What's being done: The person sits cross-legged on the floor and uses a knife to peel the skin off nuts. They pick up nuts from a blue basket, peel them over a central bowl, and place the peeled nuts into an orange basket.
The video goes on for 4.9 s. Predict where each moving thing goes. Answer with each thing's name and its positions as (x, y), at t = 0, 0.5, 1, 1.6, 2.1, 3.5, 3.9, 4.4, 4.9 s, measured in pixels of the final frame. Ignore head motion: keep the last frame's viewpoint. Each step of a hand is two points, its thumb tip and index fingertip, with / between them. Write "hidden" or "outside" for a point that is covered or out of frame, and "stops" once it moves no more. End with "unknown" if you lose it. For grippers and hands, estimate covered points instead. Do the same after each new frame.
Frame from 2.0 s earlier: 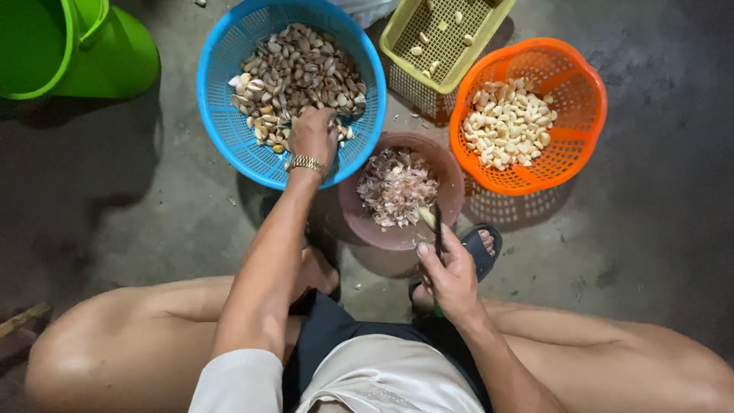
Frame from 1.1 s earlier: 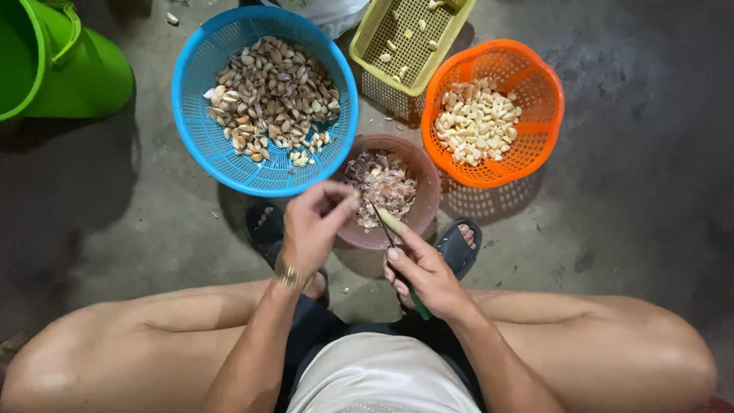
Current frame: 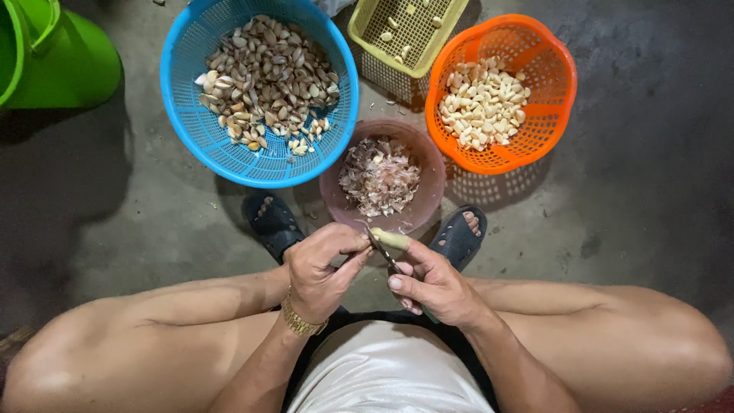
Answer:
green-handled knife: (397, 273) (407, 270) (409, 263) (408, 277) (408, 272) (431, 246) (432, 247) (437, 245) (431, 250)
small garlic clove: (369, 240) (384, 245) (372, 235) (376, 239) (378, 243) (399, 256) (402, 254) (411, 247) (396, 254)
left hand: (372, 244)/(370, 243) (387, 249)/(382, 246) (371, 238)/(365, 232) (378, 246)/(367, 233) (381, 250)/(371, 238) (399, 262)/(394, 257) (399, 261)/(395, 254) (375, 237)/(387, 233) (390, 259)/(389, 252)
right hand: (395, 282)/(378, 235) (400, 268)/(386, 231) (402, 266)/(393, 228) (397, 280)/(386, 216) (402, 278)/(392, 233) (404, 262)/(425, 203) (408, 260)/(429, 205) (414, 252)/(435, 202) (398, 264)/(423, 211)

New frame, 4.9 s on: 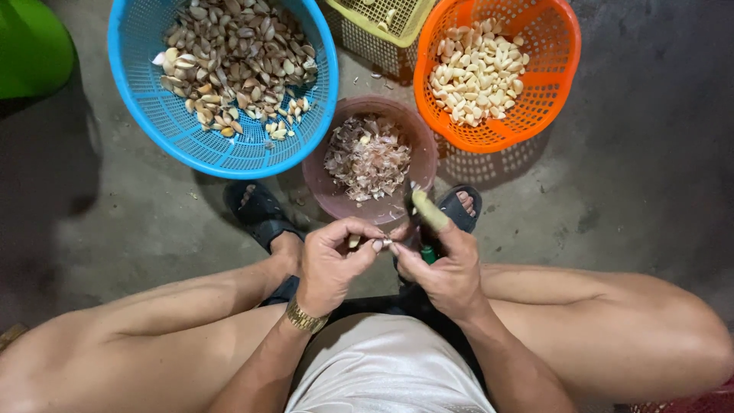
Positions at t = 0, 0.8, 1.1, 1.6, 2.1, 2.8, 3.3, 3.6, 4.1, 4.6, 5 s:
green-handled knife: (423, 237) (425, 233) (425, 233) (423, 237) (427, 235) (416, 245) (409, 250) (404, 253) (395, 260) (394, 253) (397, 249)
slender garlic clove: (353, 241) hidden hidden hidden hidden (489, 121) (475, 165) (418, 197) (352, 215) (356, 215) (363, 221)
left hand: (381, 247)/(380, 239) (383, 247)/(383, 240) (385, 250)/(387, 245) (385, 250)/(380, 243) (385, 235)/(388, 229) (508, 75)/(516, 100) (466, 174)/(499, 133) (416, 202)/(429, 183) (353, 222)/(348, 205) (348, 214)/(348, 206) (352, 214)/(355, 207)
right hand: (390, 253)/(414, 197) (400, 246)/(428, 182) (397, 248)/(422, 183) (398, 253)/(418, 188) (401, 244)/(429, 179) (398, 229)/(402, 199) (386, 228)/(387, 217) (392, 223)/(386, 225) (389, 257)/(371, 203) (390, 252)/(373, 211) (391, 249)/(378, 206)

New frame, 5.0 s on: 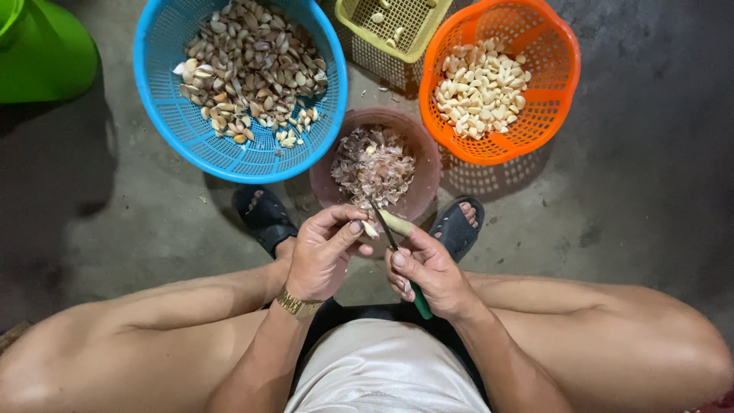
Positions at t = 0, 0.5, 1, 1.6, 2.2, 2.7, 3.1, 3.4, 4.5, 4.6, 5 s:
green-handled knife: (400, 257) (401, 265) (410, 257) (417, 247) (424, 239) (428, 235) (430, 231) (432, 229) (393, 227) stops
left hand: (358, 223)/(362, 216) (376, 236)/(368, 216) (366, 230)/(365, 218) (451, 159)/(434, 121) (372, 215)/(375, 208) (381, 214)/(372, 213) (385, 213)/(383, 211) (375, 200)/(380, 192) (294, 124)/(301, 119) (299, 124)/(305, 119) (312, 115)/(308, 115)
right hand: (395, 257)/(383, 215) (392, 262)/(381, 220) (401, 241)/(397, 199) (416, 216)/(405, 210) (430, 202)/(407, 234) (423, 200)/(417, 253) (427, 196)/(419, 244) (424, 195)/(417, 241) (379, 240)/(381, 199) stops

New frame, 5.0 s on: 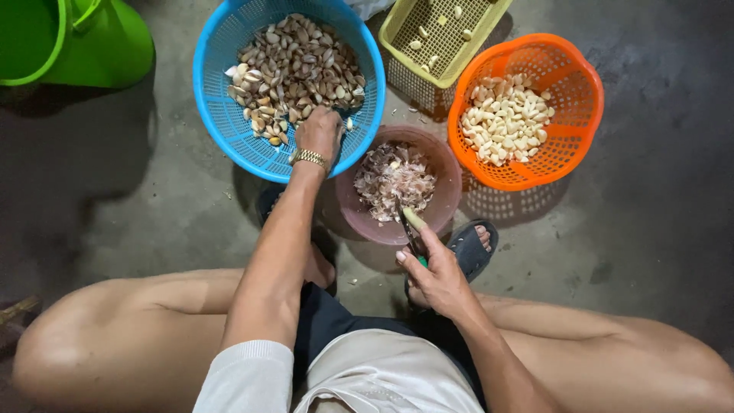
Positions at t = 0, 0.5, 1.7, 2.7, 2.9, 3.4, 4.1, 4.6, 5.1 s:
green-handled knife: (414, 241) (410, 243) (420, 281) (423, 288) (423, 277) (421, 276) (422, 285) (420, 286) (430, 269)
left hand: (341, 128)/(338, 128) (340, 131)/(338, 130) (390, 250)/(386, 231) (397, 253)/(394, 251) (392, 239)/(395, 234) (387, 236)/(391, 227) (386, 241)/(384, 230) (384, 239)/(383, 231) (390, 246)/(385, 236)
right hand: (401, 256)/(406, 216) (400, 259)/(404, 216) (419, 278)/(409, 228) (417, 284)/(402, 246) (420, 273)/(409, 238) (418, 280)/(408, 243) (416, 283)/(407, 237) (413, 291)/(409, 231) (426, 266)/(422, 224)

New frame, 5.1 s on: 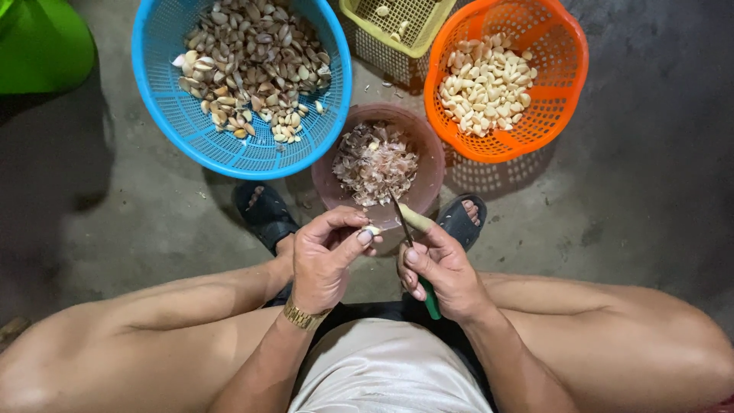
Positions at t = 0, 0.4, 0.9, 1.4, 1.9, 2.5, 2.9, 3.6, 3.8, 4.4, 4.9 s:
green-handled knife: (413, 254) (404, 267) (401, 271) (408, 269) (406, 268) (410, 272) (407, 269) (405, 262) (407, 261) (418, 250) (412, 250)
left hand: (369, 234)/(363, 223) (373, 236)/(365, 221) (375, 237)/(363, 228) (375, 238)/(366, 230) (377, 240)/(367, 223) (366, 226)/(353, 216) (367, 226)/(359, 221) (370, 221)/(363, 214) (370, 221)/(363, 214) (371, 222)/(368, 216) (461, 139)/(449, 101)
right hand: (409, 251)/(401, 207) (404, 272)/(387, 225) (398, 279)/(380, 235) (405, 275)/(390, 223) (400, 272)/(389, 230) (398, 271)/(394, 212) (399, 267)/(390, 224) (395, 268)/(390, 213) (397, 264)/(390, 219) (414, 246)/(406, 204) (406, 226)/(399, 203)

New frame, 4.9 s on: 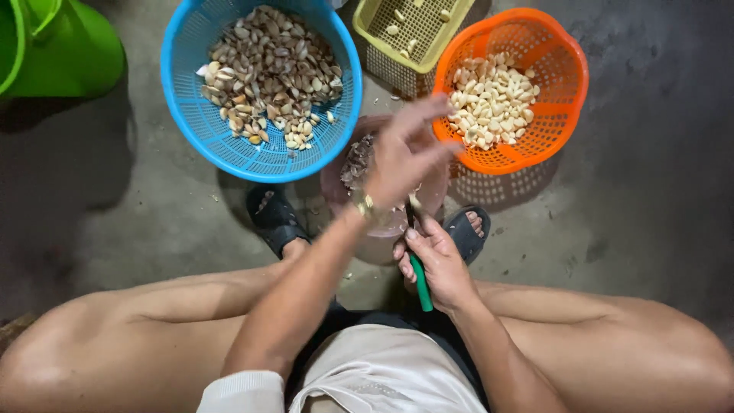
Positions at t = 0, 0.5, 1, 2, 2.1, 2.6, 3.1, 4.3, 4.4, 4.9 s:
green-handled knife: (416, 255) (426, 243) (407, 244) (403, 267) (404, 266) (409, 261) (409, 265) (412, 261) (413, 260) (407, 267)
pale garlic clove: hidden hidden (348, 135) (375, 232) (378, 233) (380, 229) (375, 226) (376, 230) (373, 226) (376, 222)
left hand: (464, 146)/(453, 110) (324, 121)/(323, 115) (346, 134)/(348, 129) (377, 238)/(373, 237) (380, 237)/(376, 238) (383, 233)/(379, 226) (373, 230)/(372, 215) (374, 236)/(372, 218) (369, 232)/(368, 217) (375, 227)/(367, 219)
right hand: (410, 231)/(405, 209) (394, 243)/(397, 237) (399, 240)/(394, 198) (398, 274)/(385, 229) (399, 270)/(387, 224) (405, 264)/(392, 226) (401, 273)/(396, 217) (407, 268)/(400, 225) (407, 264)/(401, 222) (398, 273)/(396, 213)

